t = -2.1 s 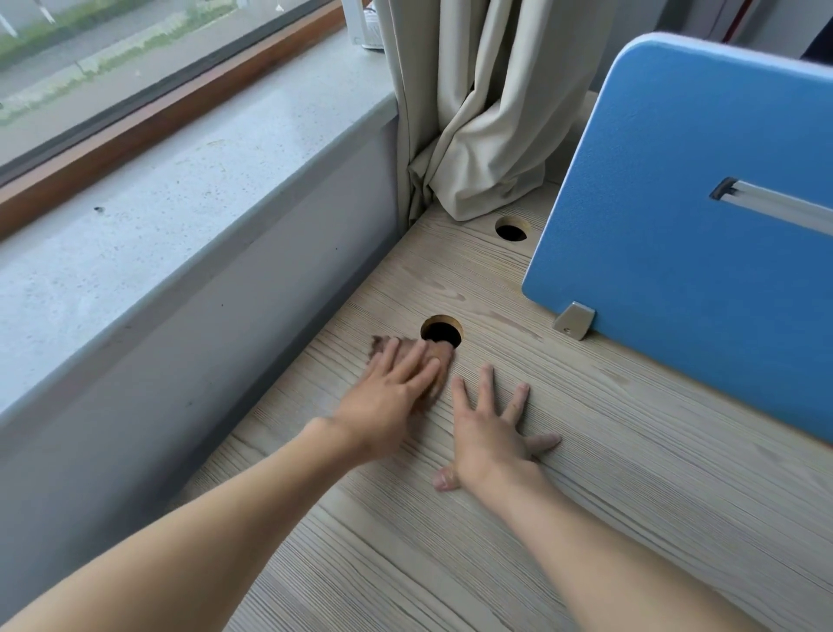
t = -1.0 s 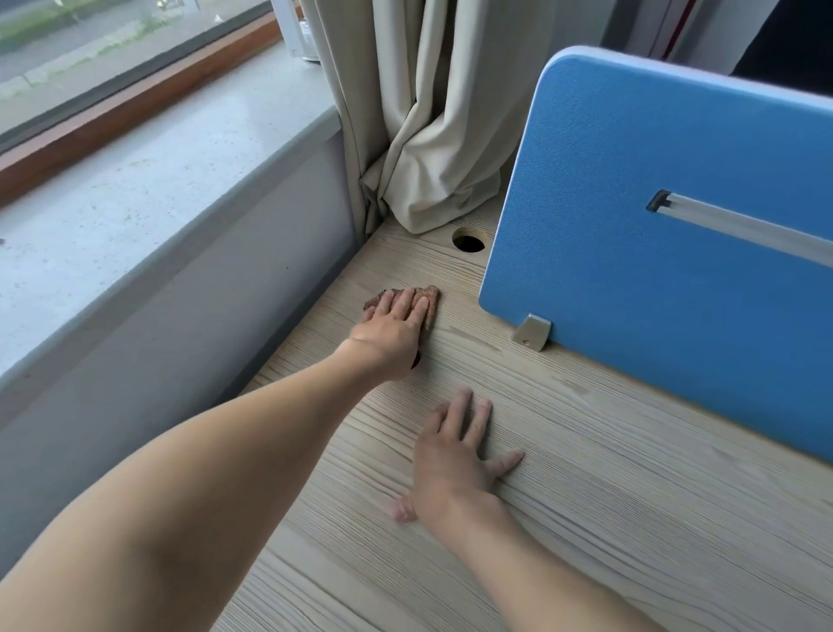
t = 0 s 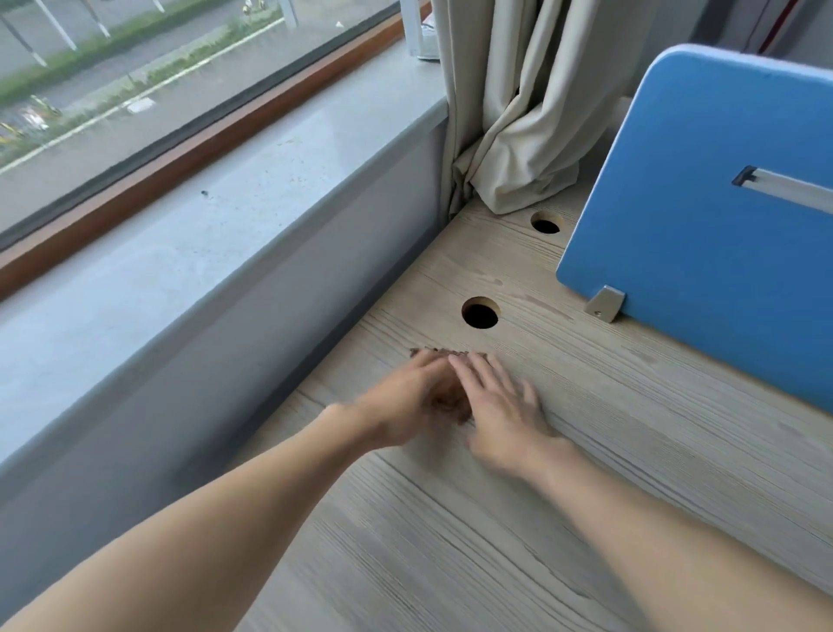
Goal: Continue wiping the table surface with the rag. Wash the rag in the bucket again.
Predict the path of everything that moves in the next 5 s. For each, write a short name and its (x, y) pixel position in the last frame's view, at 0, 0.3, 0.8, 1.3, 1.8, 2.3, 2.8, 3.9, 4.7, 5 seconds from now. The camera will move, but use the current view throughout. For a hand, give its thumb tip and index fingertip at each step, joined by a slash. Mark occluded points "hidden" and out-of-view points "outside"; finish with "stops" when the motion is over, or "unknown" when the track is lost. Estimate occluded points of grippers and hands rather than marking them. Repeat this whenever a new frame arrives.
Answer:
pinkish-brown rag: (446, 384) (438, 376) (392, 493) outside outside (459, 504) (458, 389) outside outside outside
left hand: (420, 400)/(458, 373) (316, 458)/(363, 427) (292, 537)/(329, 503) outside outside (398, 616)/(377, 528) (401, 620)/(378, 520) outside outside outside
right hand: (466, 430)/(455, 353) (438, 404)/(420, 363) (424, 529)/(375, 482) outside outside (449, 563)/(435, 513) (478, 406)/(463, 392) outside outside outside

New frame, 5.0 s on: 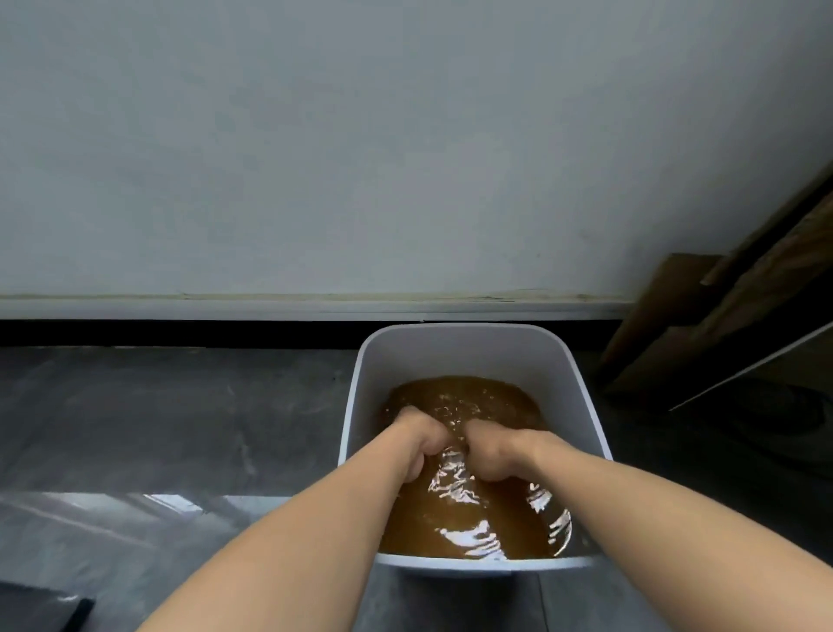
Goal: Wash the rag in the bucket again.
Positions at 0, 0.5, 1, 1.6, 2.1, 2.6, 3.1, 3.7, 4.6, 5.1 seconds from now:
pinkish-brown rag: (444, 444) (448, 446) (460, 441) (458, 443) (460, 425) (461, 408) (468, 399) (458, 412) (441, 446) (454, 443)
left hand: (457, 438)/(433, 436) (457, 443)/(456, 461) (427, 422)/(417, 411) (432, 427)/(438, 415) (448, 405)/(445, 395) (436, 399)/(446, 384) (458, 400)/(458, 402) (439, 416)/(450, 387) (442, 403)/(448, 410) (459, 413)/(461, 422)
right hand: (462, 458)/(461, 448) (447, 449)/(458, 448) (489, 450)/(490, 434) (483, 430)/(485, 425) (462, 413)/(465, 417) (467, 377)/(467, 381) (468, 377)/(463, 371) (487, 422)/(462, 388) (457, 403)/(446, 414) (473, 409)/(472, 408)

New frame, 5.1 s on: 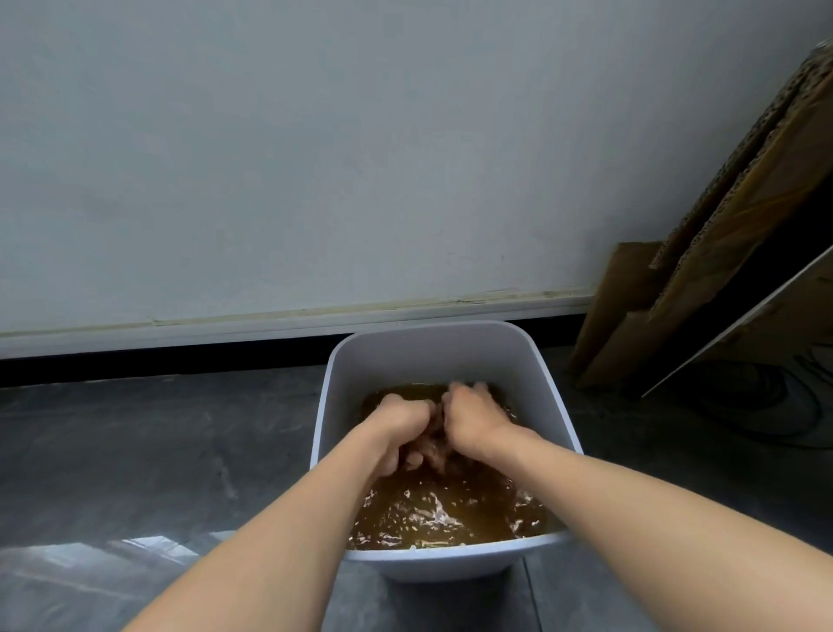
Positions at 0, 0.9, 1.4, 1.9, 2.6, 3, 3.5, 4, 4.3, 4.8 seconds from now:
pinkish-brown rag: (432, 443) (403, 451) (437, 446) (424, 460) (440, 426) (442, 425) (444, 423) (439, 437) (441, 464) (430, 470)
left hand: (435, 413)/(437, 421) (413, 398)/(429, 401) (427, 425)/(418, 413) (417, 429)/(429, 436) (442, 431)/(405, 407) (443, 430)/(449, 445) (464, 381)/(457, 399) (409, 428)/(412, 387) (427, 433)/(423, 419) (422, 444)/(433, 468)
right hand: (448, 408)/(449, 408) (421, 390)/(422, 400) (449, 450)/(443, 400) (430, 415)/(428, 423) (473, 454)/(451, 404) (441, 424)/(436, 430) (456, 391)/(457, 398) (469, 396)/(477, 404) (446, 440)/(443, 412) (434, 419)/(433, 430)

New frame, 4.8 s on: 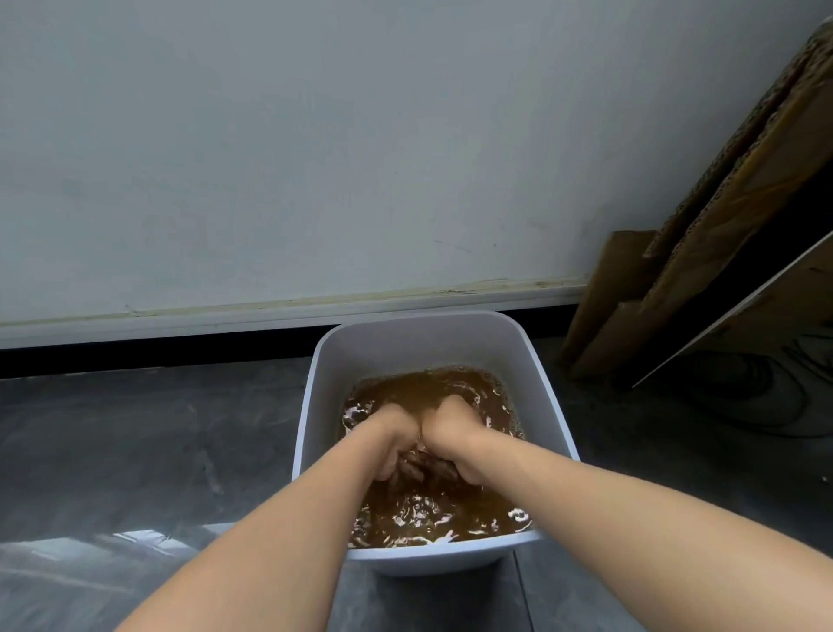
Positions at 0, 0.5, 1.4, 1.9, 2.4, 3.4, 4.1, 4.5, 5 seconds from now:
pinkish-brown rag: (419, 463) (424, 436) (423, 439) (427, 418) (414, 449) hidden (431, 424) (436, 419) (442, 414)
left hand: (411, 436)/(423, 461) (425, 414)/(439, 431) (429, 388)/(435, 402) (417, 446)/(407, 425) (413, 406)/(419, 418) (421, 433)/(419, 437) (422, 425)/(419, 428) (385, 462)/(390, 447) (442, 419)/(463, 427)
right hand: (424, 411)/(423, 422) (447, 385)/(457, 371) (438, 386)/(435, 397) (444, 423)/(449, 400) (426, 392)/(424, 407) (437, 449)/(432, 440) (455, 414)/(463, 397) (477, 446)/(464, 428) (451, 408)/(436, 401)

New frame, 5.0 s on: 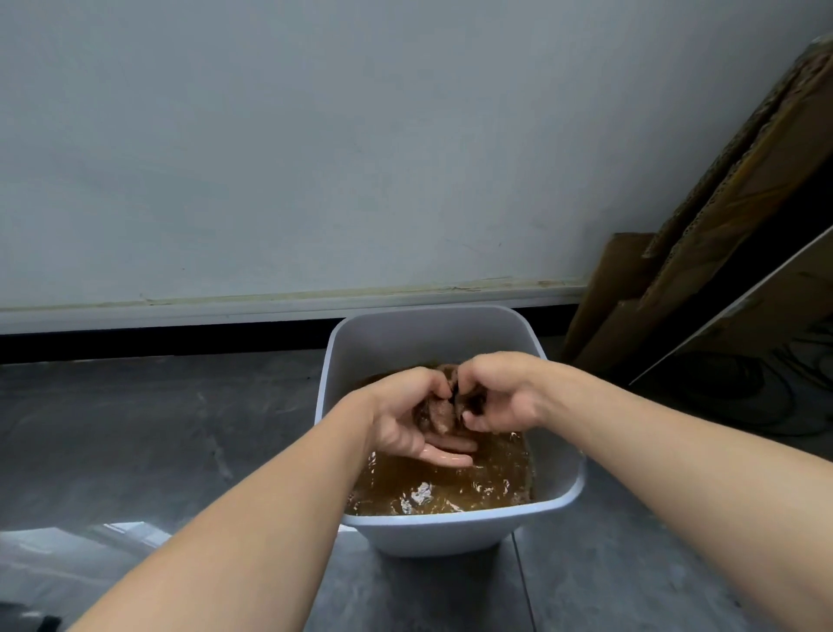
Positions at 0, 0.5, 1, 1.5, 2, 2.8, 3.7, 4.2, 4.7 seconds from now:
pinkish-brown rag: (449, 401) (452, 375) (448, 385) (439, 402) (442, 381) (433, 392) (448, 391) (436, 397) (447, 404)
left hand: (449, 406)/(468, 415) (451, 392)/(445, 369) (448, 407)/(443, 376) (431, 416)/(421, 420) (445, 391)/(436, 373) (429, 434)/(438, 436) (420, 387)/(425, 378) (419, 401)/(421, 409) (419, 427)/(434, 423)
right hand: (458, 396)/(444, 389) (444, 351)/(441, 373) (442, 405)/(439, 377) (438, 418)/(444, 413) (428, 406)/(424, 399) (444, 389)/(436, 375) (432, 413)/(439, 416) (440, 396)/(443, 385) (474, 390)/(471, 382)

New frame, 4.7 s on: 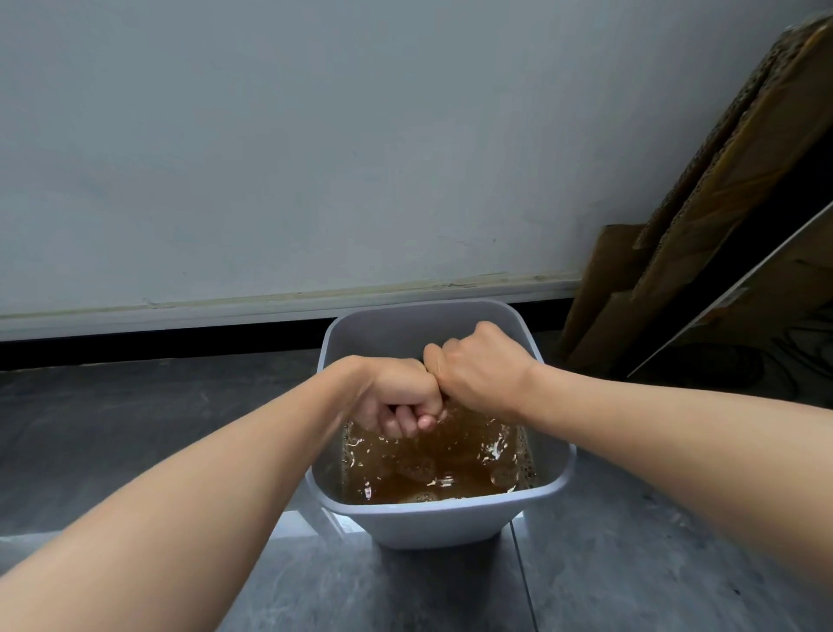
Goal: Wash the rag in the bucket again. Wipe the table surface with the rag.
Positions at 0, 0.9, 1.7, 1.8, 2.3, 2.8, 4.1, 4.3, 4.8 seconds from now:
pinkish-brown rag: (441, 397) (441, 107) hidden hidden hidden hidden hidden hidden hidden
left hand: (414, 420)/(428, 416) (422, 108)/(410, 94) unknown
right hand: (469, 383)/(465, 375) (440, 110)/(432, 123) unknown

